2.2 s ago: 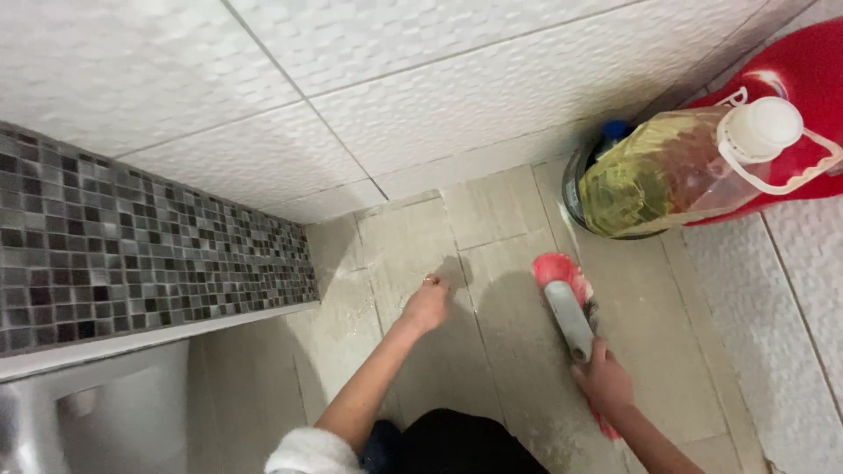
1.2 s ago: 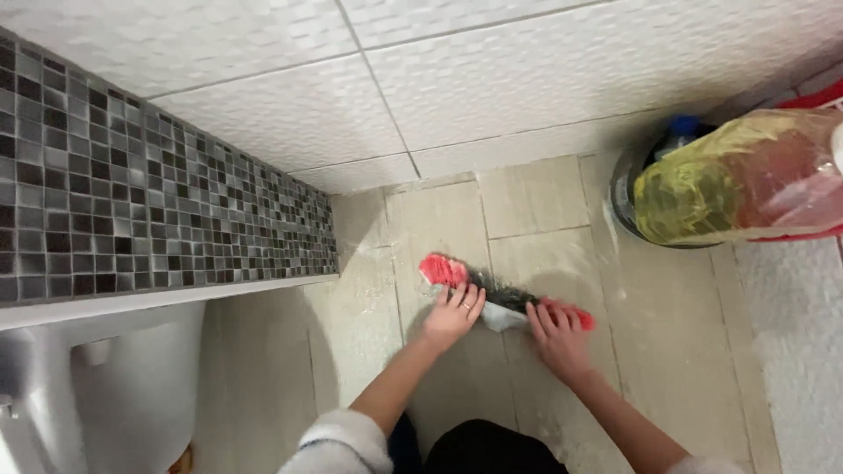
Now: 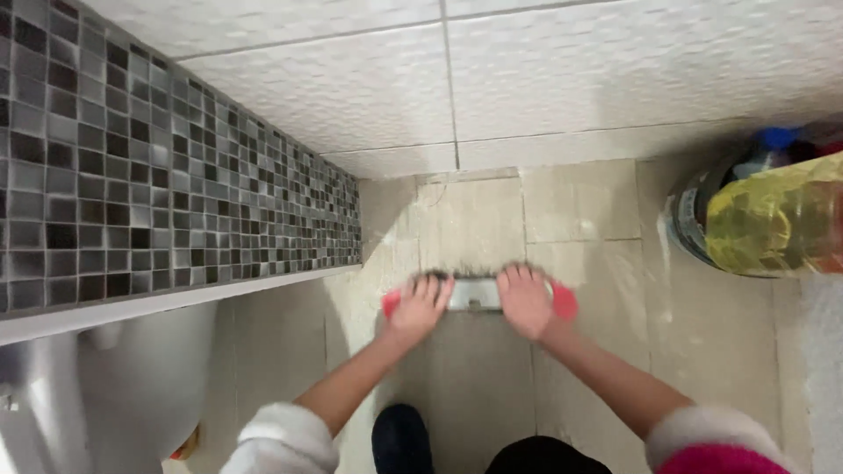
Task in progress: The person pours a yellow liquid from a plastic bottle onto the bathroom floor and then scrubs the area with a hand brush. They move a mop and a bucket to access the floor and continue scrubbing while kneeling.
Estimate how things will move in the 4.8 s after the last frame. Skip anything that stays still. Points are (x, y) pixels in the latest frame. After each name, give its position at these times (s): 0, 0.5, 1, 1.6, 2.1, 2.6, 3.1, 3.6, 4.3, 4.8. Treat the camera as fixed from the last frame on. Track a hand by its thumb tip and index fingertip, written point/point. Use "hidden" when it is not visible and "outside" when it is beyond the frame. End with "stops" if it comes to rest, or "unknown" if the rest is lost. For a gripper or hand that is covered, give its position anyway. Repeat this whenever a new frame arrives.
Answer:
red and gray scrub brush: (476, 295) (437, 209) (461, 337) (452, 225) (455, 221) (506, 333) (513, 210) (584, 234) (675, 394) (622, 378)
left hand: (433, 307)/(446, 283) (410, 217)/(405, 189) (425, 354)/(437, 326) (418, 227)/(429, 203) (410, 240)/(427, 207) (470, 332)/(484, 314) (474, 208)/(488, 187) (548, 214)/(573, 202) (636, 347)/(679, 365) (591, 329)/(635, 346)
right hand: (504, 288)/(505, 284) (463, 199)/(464, 197) (492, 344)/(489, 329) (477, 236)/(465, 208) (481, 232)/(467, 204) (538, 338)/(521, 316) (540, 228)/(532, 193) (596, 269)/(617, 233) (669, 432)/(716, 420) (615, 411)/(646, 390)

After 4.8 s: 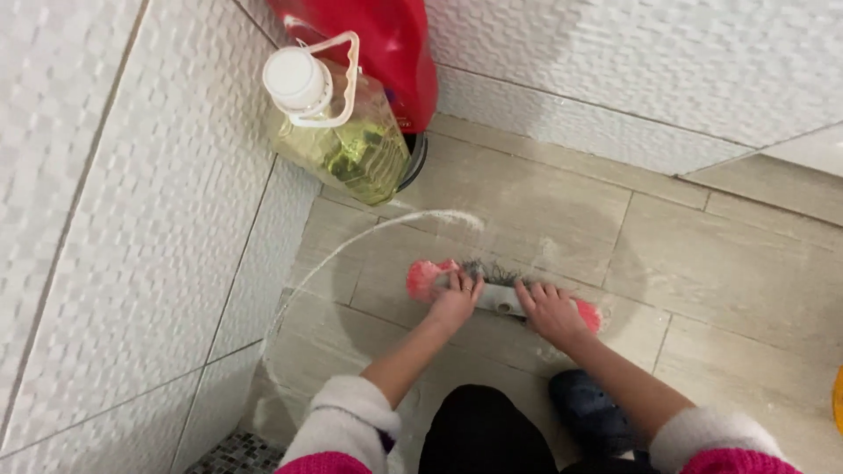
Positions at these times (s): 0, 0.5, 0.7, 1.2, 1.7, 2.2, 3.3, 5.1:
red and gray scrub brush: (501, 298) (501, 299) (505, 296) (634, 236) (757, 278) (710, 210) (704, 221) outside
left hand: (452, 303)/(477, 276) (449, 316)/(475, 280) (461, 302)/(481, 274) (557, 271)/(570, 247) (632, 317)/(634, 292) (640, 339)/(647, 306) (641, 332)/(640, 305) outside
right hand: (529, 315)/(517, 283) (530, 318)/(515, 284) (533, 318)/(521, 281) (648, 275)/(669, 245) (753, 315)/(777, 293) (705, 248)/(732, 208) (694, 261)/(718, 237) outside

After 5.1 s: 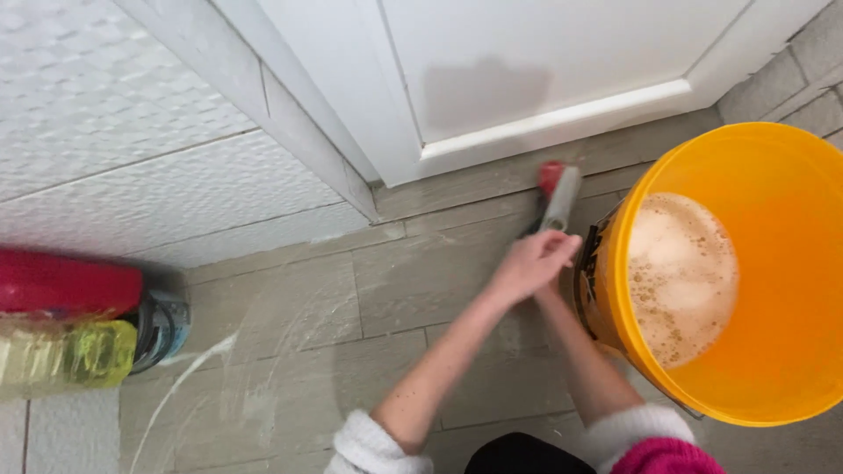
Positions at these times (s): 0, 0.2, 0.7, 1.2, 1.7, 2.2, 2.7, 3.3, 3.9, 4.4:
red and gray scrub brush: (556, 211) (518, 249) (479, 339) (511, 386) (522, 355) (494, 297) (465, 269) (460, 233) (527, 176) (667, 155)
yellow-orange plastic bucket: (722, 274) (736, 274) (694, 274) (553, 256) (408, 267) (292, 317) (220, 334) (197, 342) stops
left hand: (570, 241)/(563, 241) (663, 274)/(614, 264) (589, 282)/(579, 258) (457, 243)/(458, 224) (309, 285)/(315, 254) (192, 351)/(200, 324) (129, 401)/(130, 391) (218, 293)/(200, 266) (430, 296)/(433, 276) (445, 296)/(447, 277)
right hand: (568, 251)/(558, 235) (549, 263)/(543, 257) (509, 373)/(503, 347) (557, 401)/(547, 380) (562, 366)/(536, 337) (536, 314)/(515, 282) (495, 292)/(484, 253) (476, 268)/(488, 228) (536, 212)/(550, 172) (651, 185)/(694, 158)

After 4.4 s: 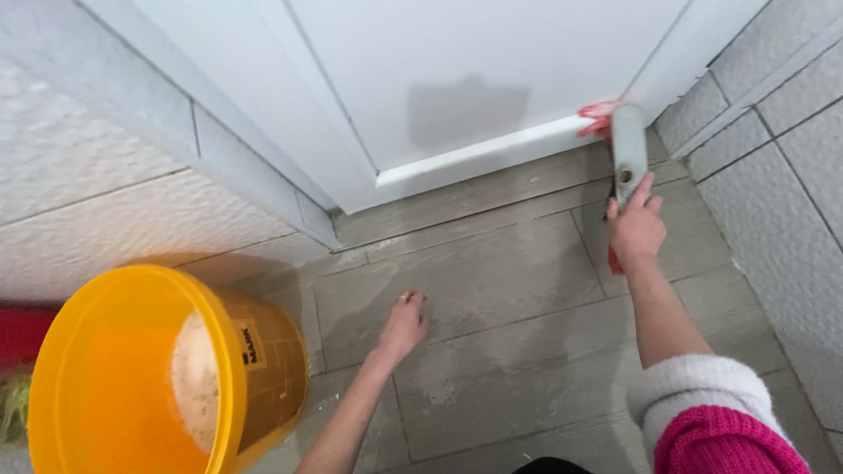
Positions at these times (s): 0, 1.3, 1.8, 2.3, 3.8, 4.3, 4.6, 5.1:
red and gray scrub brush: (624, 171) (405, 237) (410, 247) (433, 227) (566, 217) (619, 196) (655, 204) (623, 240)
left hand: (422, 320)/(424, 300) (399, 365)/(399, 321) (399, 364)/(399, 319) (401, 363)/(399, 321) (449, 339)/(463, 306) stops
right hand: (612, 201)/(649, 173) (410, 270)/(425, 229) (418, 280)/(421, 236) (437, 259)/(451, 214) (576, 245)/(598, 223) (627, 224)/(645, 218) (655, 229)/(675, 225) (609, 268)/(631, 266)

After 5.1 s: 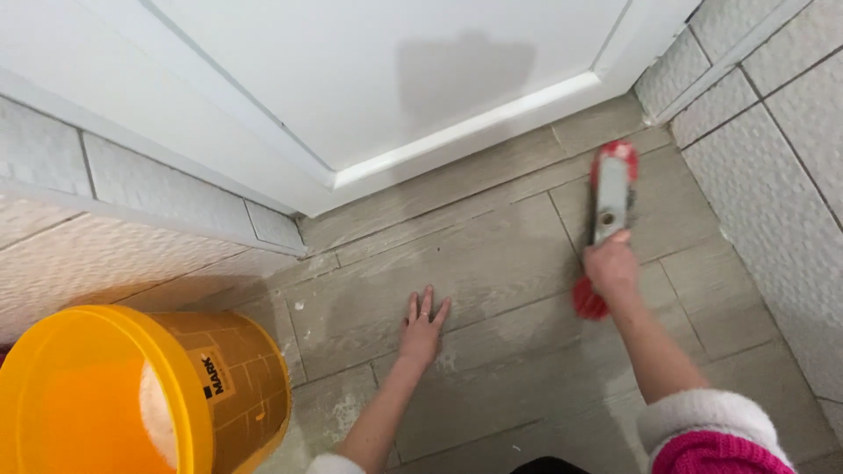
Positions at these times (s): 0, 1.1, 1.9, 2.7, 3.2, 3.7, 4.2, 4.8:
red and gray scrub brush: (607, 220) (338, 330) (492, 247) (583, 239) (656, 218) (729, 316) (687, 263) (644, 204)
left hand: (434, 345)/(445, 305) (330, 380)/(315, 352) (370, 358)/(367, 325) (408, 365)/(416, 322) (445, 361)/(455, 303) (449, 360)/(462, 303) stops
right hand: (594, 250)/(617, 246) (367, 346)/(362, 323) (525, 264)/(526, 249) (586, 273)/(612, 255) (659, 255)/(679, 243) (725, 357)/(749, 351) (683, 303)/(701, 293) (641, 237)/(656, 224)

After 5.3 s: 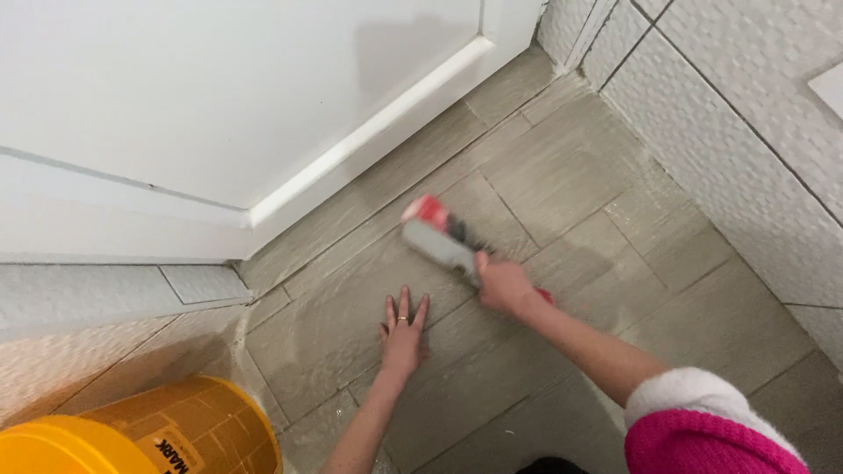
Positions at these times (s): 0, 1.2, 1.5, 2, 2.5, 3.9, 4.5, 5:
red and gray scrub brush: (461, 254) (491, 298) (536, 218) (656, 238) (524, 323) (411, 327) (404, 263) (286, 362)
left hand: (424, 354)/(424, 296) (428, 353)/(423, 299) (428, 354)/(423, 299) (429, 354)/(425, 299) (430, 355)/(426, 299) (342, 331)/(335, 311) (300, 418)/(296, 395) (288, 450)/(281, 429)
right hand: (489, 282)/(487, 267) (522, 328)/(524, 319) (563, 255)/(569, 243) (651, 275)/(676, 264) (551, 366)/(555, 352) (450, 354)/(443, 332) (437, 286)/(438, 267) (324, 374)/(319, 350)

